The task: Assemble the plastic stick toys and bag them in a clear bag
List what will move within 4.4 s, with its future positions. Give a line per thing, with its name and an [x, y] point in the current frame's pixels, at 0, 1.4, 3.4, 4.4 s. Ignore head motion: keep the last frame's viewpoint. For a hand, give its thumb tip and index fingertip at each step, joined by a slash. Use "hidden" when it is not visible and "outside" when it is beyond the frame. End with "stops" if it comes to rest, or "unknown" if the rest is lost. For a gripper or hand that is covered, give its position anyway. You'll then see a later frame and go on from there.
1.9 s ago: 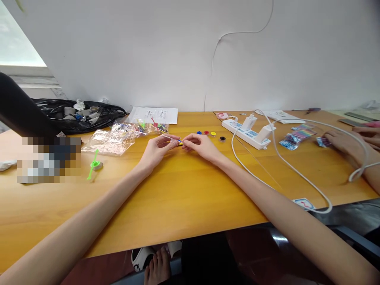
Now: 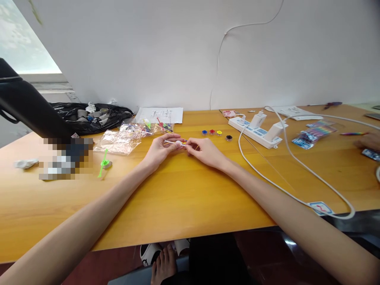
white stick toy with round base: [178, 144] [191, 144] [94, 167] [94, 167]
left hand: [183, 143]/[181, 138] [191, 152]/[193, 144] [130, 165]/[129, 157] [186, 151]/[193, 147]
right hand: [186, 147]/[185, 151] [190, 132]/[191, 136] [202, 136]/[198, 136] [223, 134]/[222, 132]

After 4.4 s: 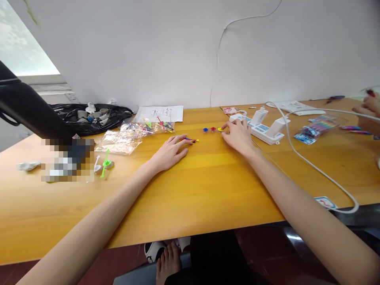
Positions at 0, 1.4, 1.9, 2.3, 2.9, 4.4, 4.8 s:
black plastic disc: hidden [189, 144] [178, 137] [176, 137] [176, 136] [175, 142] [177, 139]
black plastic stick: [184, 144] [184, 144] [184, 144] [184, 144] [184, 146] [195, 126] [191, 123]
left hand: [188, 150]/[194, 145] [190, 144]/[191, 141] [179, 137]/[178, 133] [177, 137]/[177, 133] [177, 137]/[176, 132] [180, 144]/[182, 140] [179, 134]/[178, 137]
right hand: [225, 132]/[223, 129] [191, 148]/[184, 144] [199, 142]/[194, 141] [195, 143]/[193, 144] [194, 144]/[196, 144] [203, 125]/[206, 129] [199, 130]/[201, 128]

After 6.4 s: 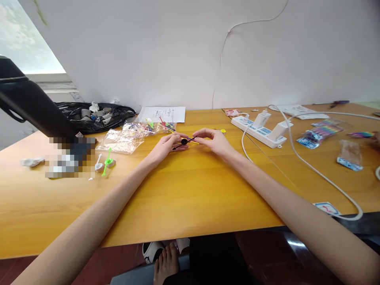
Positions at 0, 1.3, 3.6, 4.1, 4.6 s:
black plastic disc: [184, 142] [185, 140] [90, 177] stops
black plastic stick: [185, 142] [185, 140] [87, 180] stops
left hand: [182, 135]/[188, 138] [187, 143]/[188, 139] unknown
right hand: [194, 139]/[193, 137] [194, 138]/[191, 139] [187, 152]/[186, 152] [188, 151]/[186, 151] [208, 133]/[206, 132]

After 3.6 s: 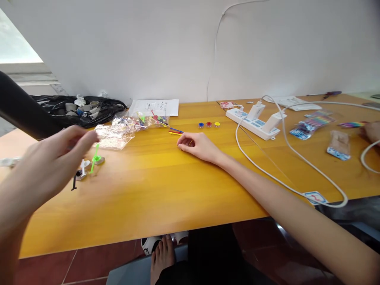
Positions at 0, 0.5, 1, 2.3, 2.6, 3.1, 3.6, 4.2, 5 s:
blue plastic disc: [201, 124] [201, 124] [201, 123] [173, 138] stops
blue plastic stick: [176, 131] [176, 131] [176, 131] [176, 131] [176, 131] [178, 130] [181, 129] [188, 128] [192, 130]
right hand: [180, 147]/[179, 147] [181, 145]/[178, 146] [202, 126]/[199, 125] [184, 139]/[180, 134] [186, 137]/[182, 135] [191, 134]/[189, 135] [194, 135]/[190, 134] [199, 132]/[195, 134] [205, 131]/[205, 132]

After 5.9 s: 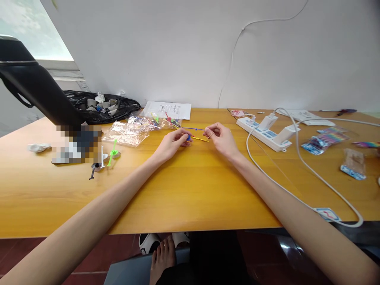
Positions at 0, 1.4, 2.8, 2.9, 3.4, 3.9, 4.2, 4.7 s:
blue plastic stick: [195, 129] [195, 132] [189, 133] [189, 133] [189, 136] stops
left hand: [190, 135]/[192, 137] [189, 134]/[187, 133] [196, 139]/[196, 135] [196, 139]/[197, 135] [196, 142]/[198, 138] [196, 140]/[196, 136] [195, 137]/[194, 133] [195, 136]/[194, 133]
right hand: [204, 127]/[207, 131] [200, 131]/[203, 136] [194, 139]/[194, 147] [194, 140]/[194, 147] [193, 141]/[196, 149] [194, 142]/[195, 150] [194, 141]/[194, 150] [197, 135]/[198, 142]

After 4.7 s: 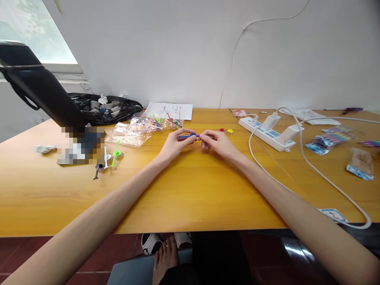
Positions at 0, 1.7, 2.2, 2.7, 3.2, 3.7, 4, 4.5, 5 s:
blue plastic disc: [194, 137] [112, 150] stops
blue plastic stick: [188, 136] [112, 148] stops
red plastic disc: [221, 130] [221, 130] [221, 132] [221, 133] [220, 134] [206, 136] [204, 138] [194, 139] [195, 140]
left hand: [197, 137]/[196, 134] [132, 149]/[126, 154] unknown
right hand: [199, 135]/[200, 142] [195, 142]/[197, 147] [215, 135]/[213, 130] [221, 136]/[217, 134] [218, 137]/[215, 136] [204, 139]/[202, 138] [202, 143]/[199, 138] [209, 140]/[206, 136] [206, 139]/[206, 141]

